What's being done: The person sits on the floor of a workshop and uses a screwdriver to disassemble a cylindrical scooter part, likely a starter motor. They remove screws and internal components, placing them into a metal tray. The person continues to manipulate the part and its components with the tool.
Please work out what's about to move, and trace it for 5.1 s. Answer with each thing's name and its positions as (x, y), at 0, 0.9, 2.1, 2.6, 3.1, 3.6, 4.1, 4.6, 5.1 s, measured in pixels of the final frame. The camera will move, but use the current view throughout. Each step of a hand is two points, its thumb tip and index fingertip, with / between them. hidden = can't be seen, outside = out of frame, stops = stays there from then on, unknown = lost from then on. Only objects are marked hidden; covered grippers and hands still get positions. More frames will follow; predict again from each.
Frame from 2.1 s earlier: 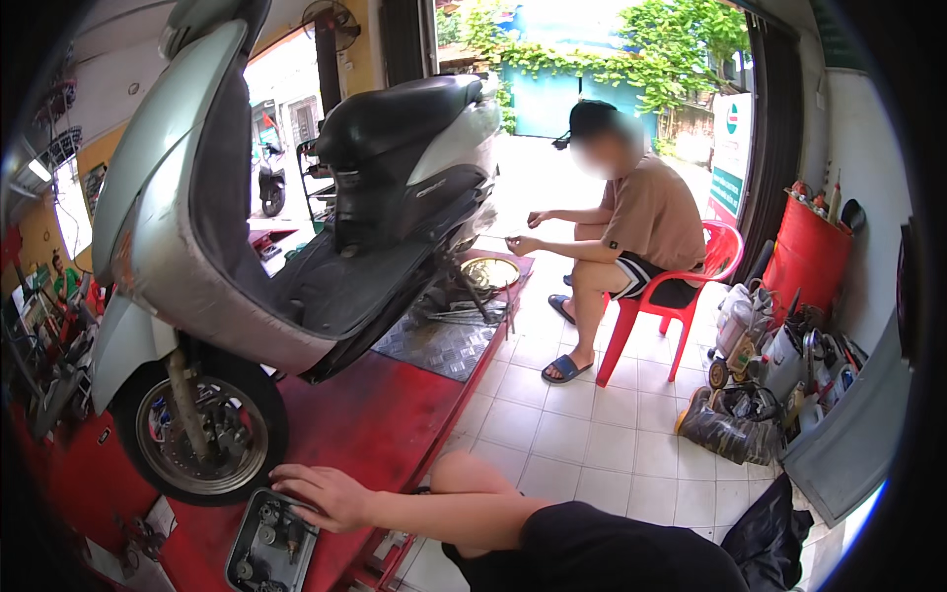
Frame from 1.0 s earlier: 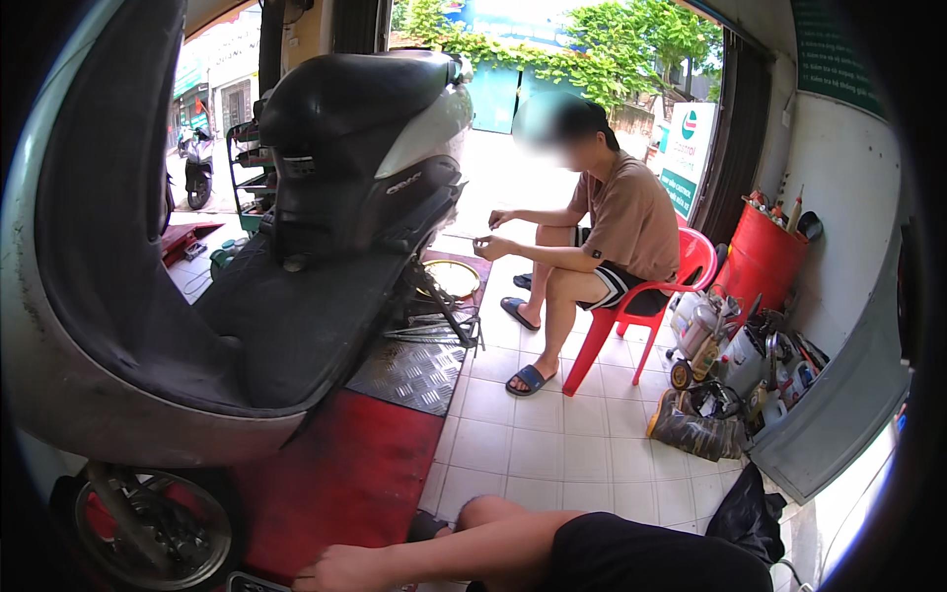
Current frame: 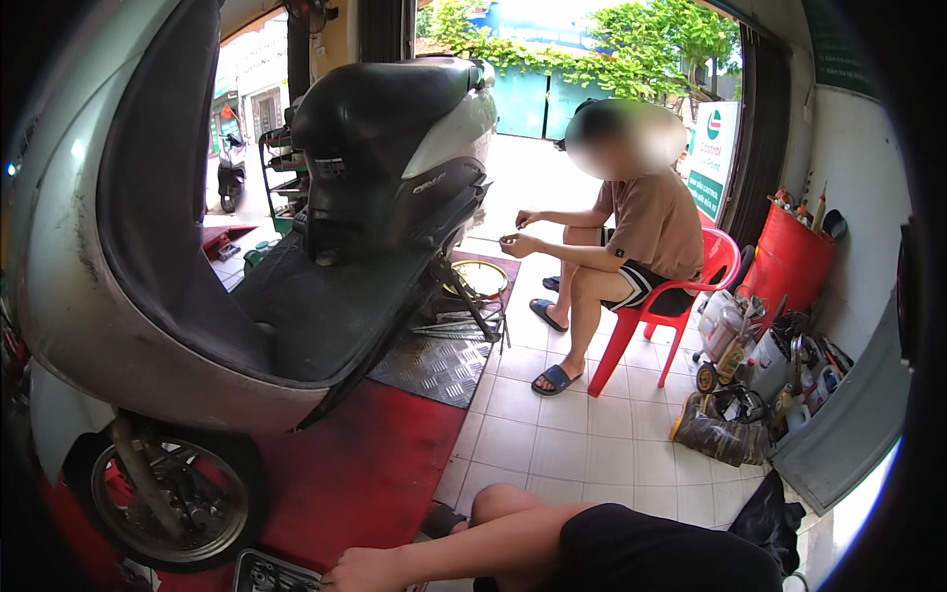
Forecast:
long black screwdriver: hidden hidden (322, 578) (309, 560) (325, 557) (287, 566) (308, 578) (309, 583) (310, 587)
right hand: outside outside (390, 581)/(377, 570) (334, 567)/(334, 553) (335, 558)/(316, 537) (333, 559)/(316, 558) (341, 565)/(330, 561) outside outside

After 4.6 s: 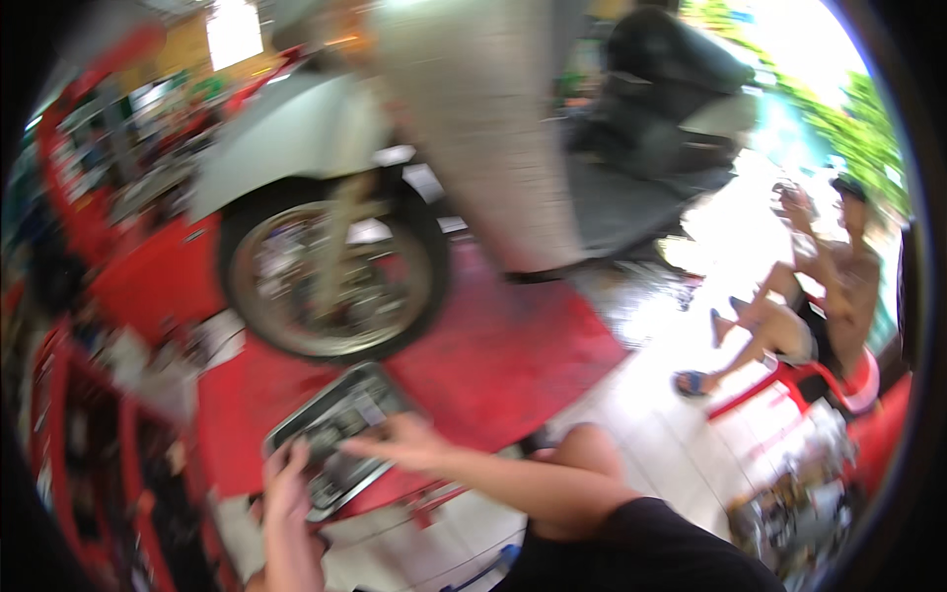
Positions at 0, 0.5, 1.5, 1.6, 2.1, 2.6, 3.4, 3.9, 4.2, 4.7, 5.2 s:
long black screwdriver: (384, 426) (379, 431) hidden hidden (359, 461) (300, 417) (309, 409) (383, 355) (414, 396) (383, 435) (387, 445)
cylindrical metal motor housing: (318, 448) (353, 466) (386, 497) (370, 501) (455, 550) (431, 554) (349, 521) (342, 514) (365, 465) (382, 463) (388, 476)
motor armature with shaft: (304, 435) (304, 435) (304, 435) (304, 435) (304, 435) (297, 434) (315, 432) (363, 420) (385, 449) (385, 457) (390, 469)
left hand: (306, 439)/(311, 429) (323, 459)/(328, 453) (411, 528)/(404, 499) (417, 517)/(410, 495) (486, 562)/(489, 531) (467, 574)/(480, 532) (401, 531)/(406, 500) (386, 508)/(372, 488) (400, 478)/(387, 453) (413, 483)/(405, 450) (417, 497)/(410, 475)
right hand: (356, 445)/(369, 439) (355, 457)/(364, 453) (376, 520)/(391, 472) (379, 502)/(390, 451) (369, 481)/(391, 469) (321, 436)/(327, 422) (311, 419)/(340, 418) (389, 374)/(412, 409) (413, 416)/(435, 444) (397, 453)/(424, 454) (402, 458)/(433, 460)

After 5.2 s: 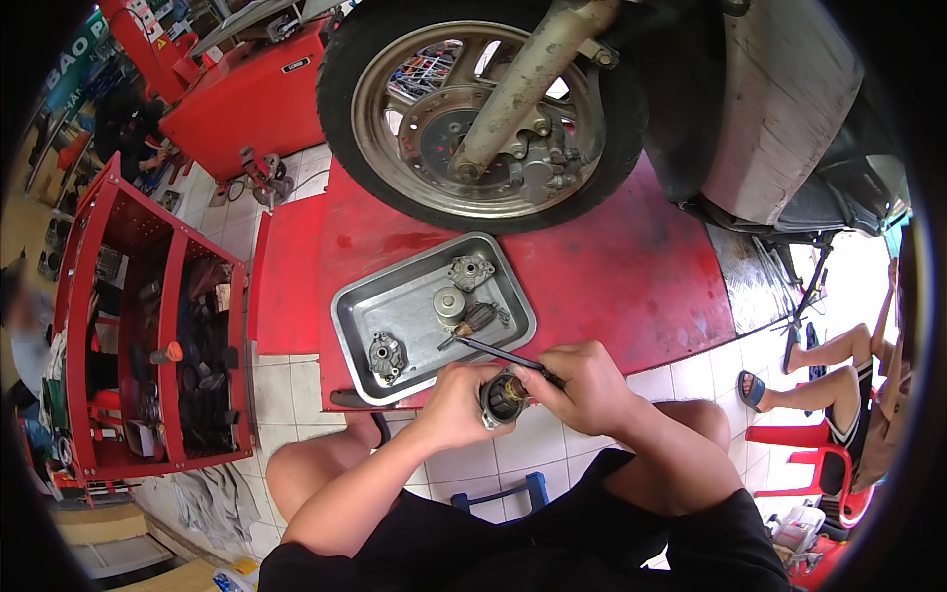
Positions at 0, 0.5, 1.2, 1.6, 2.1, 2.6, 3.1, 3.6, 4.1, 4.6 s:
long black screwdriver: (511, 358) (496, 386) (458, 424) (450, 453) (458, 454) (528, 387) (526, 344) (523, 302) (519, 263) (558, 282)
cylindrical metal motor housing: (503, 400) (497, 403) (479, 399) (474, 411) (477, 416) (448, 414) (341, 364) (283, 309) (355, 316) (434, 356)
motor armature with shaft: (509, 392) (495, 400) (483, 391) (479, 405) (479, 411) (442, 417) (327, 369) (248, 289) (372, 282) (474, 350)
metal motor end cap: (386, 357) (386, 357) (386, 357) (386, 357) (386, 357) (386, 357) (383, 352) (380, 347) (482, 305) (524, 327)
left hand: (511, 420)/(511, 391) (518, 417)/(511, 385) (497, 408)/(490, 375) (481, 426)/(484, 388) (491, 418)/(486, 383) (472, 438)/(466, 398) (374, 374)/(357, 344) (290, 307)/(277, 276) (332, 298)/(360, 288) (430, 337)/(442, 332)
right hand: (521, 377)/(551, 386) (513, 398)/(538, 395) (493, 421)/(513, 407) (503, 428)/(514, 421) (491, 427)/(508, 418) (504, 399)/(522, 384) (424, 363)/(440, 344) (388, 364)/(408, 328) (516, 301)/(488, 273) (541, 353)/(515, 290)

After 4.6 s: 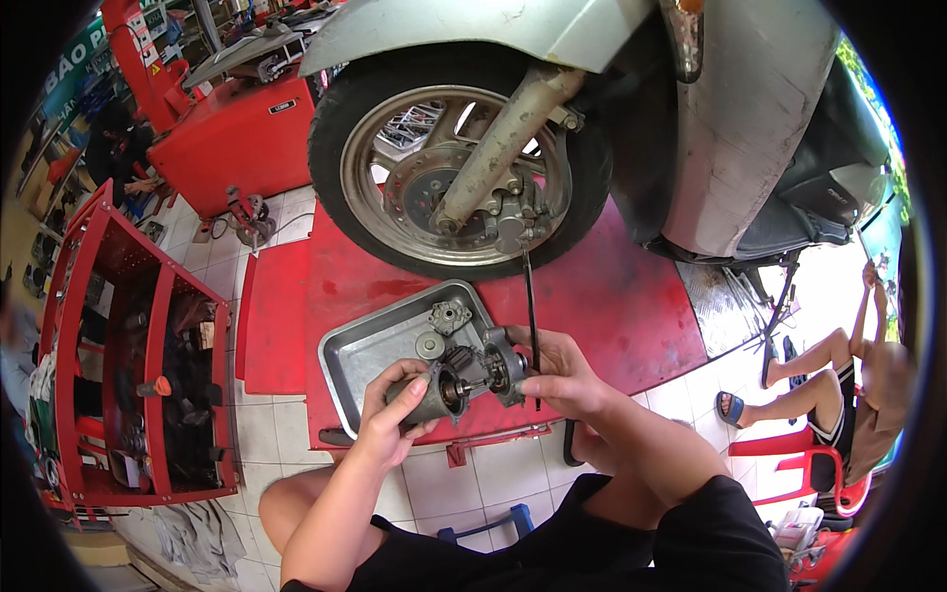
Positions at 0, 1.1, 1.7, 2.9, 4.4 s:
long black screwdriver: (533, 326) (511, 365) (483, 417) (497, 365) (490, 424)
cylindrical metal motor housing: (422, 395) (429, 398) (434, 410) (428, 412) (430, 421)
metal motor end cap: (503, 367) (482, 389) (471, 408) (468, 400) (466, 418)
left hand: (418, 378)/(428, 374) (439, 385)/(441, 379) (444, 391)/(450, 392) (435, 398)/(437, 390) (447, 405)/(448, 403)
right hand: (519, 389)/(493, 333) (493, 433)/(477, 351) (492, 454)/(472, 378) (478, 431)/(481, 379) (492, 457)/(469, 384)

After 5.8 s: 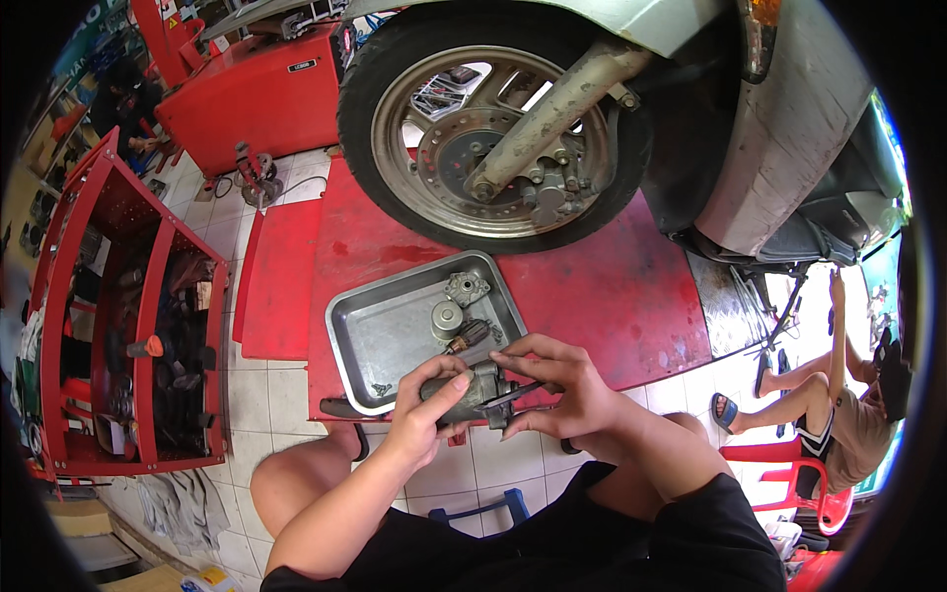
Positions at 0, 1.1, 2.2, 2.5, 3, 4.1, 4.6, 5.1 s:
long black screwdriver: (515, 394) (528, 406) (524, 437) (507, 411) (413, 361) (528, 339) (477, 423) (467, 419)
cylindrical metal motor housing: (450, 397) (453, 397) (473, 450) (397, 396) (317, 341) (430, 409) (470, 430) (469, 423)
metal motor end cap: (491, 394) (479, 375) (475, 412) (383, 355) (286, 308) (420, 370) (461, 389) (461, 382)
left hand: (463, 375)/(467, 374) (435, 365)/(481, 357) (467, 362)/(497, 387) (347, 309)/(396, 343) (237, 283)/(288, 285) (384, 317)/(428, 353) (435, 339)/(469, 373) (433, 335)/(467, 368)
right hand: (511, 441)/(495, 353) (504, 407)/(517, 379) (507, 436)/(516, 413) (480, 402)/(484, 374) (425, 379)/(428, 361) (490, 382)/(491, 372) (488, 424)/(483, 402) (495, 417)/(483, 404)

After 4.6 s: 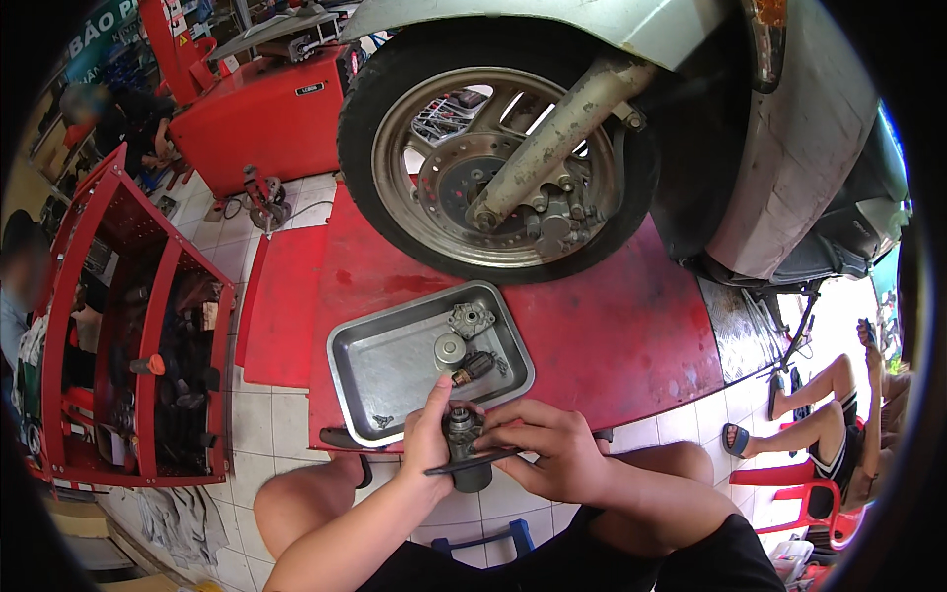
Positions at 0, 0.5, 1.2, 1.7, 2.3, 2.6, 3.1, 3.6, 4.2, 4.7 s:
long black screwdriver: (476, 462) (467, 457) (468, 459) (486, 478) (493, 488) (496, 493) (550, 360) (587, 396) (548, 425) (585, 395)
left hand: (436, 374)/(471, 409) (435, 370)/(470, 403) (440, 375)/(473, 397) (447, 382)/(481, 392) (451, 384)/(480, 392) (450, 384)/(479, 395) (433, 372)/(466, 402) (433, 371)/(463, 398) stops
right hand: (488, 463)/(483, 441) (496, 455)/(484, 443) (494, 453)/(484, 440) (483, 461)/(486, 445) (476, 465)/(485, 448) (476, 467)/(483, 447) (546, 375)/(524, 378) (566, 410)/(557, 400) (565, 418)/(538, 378) (556, 416)/(542, 408)

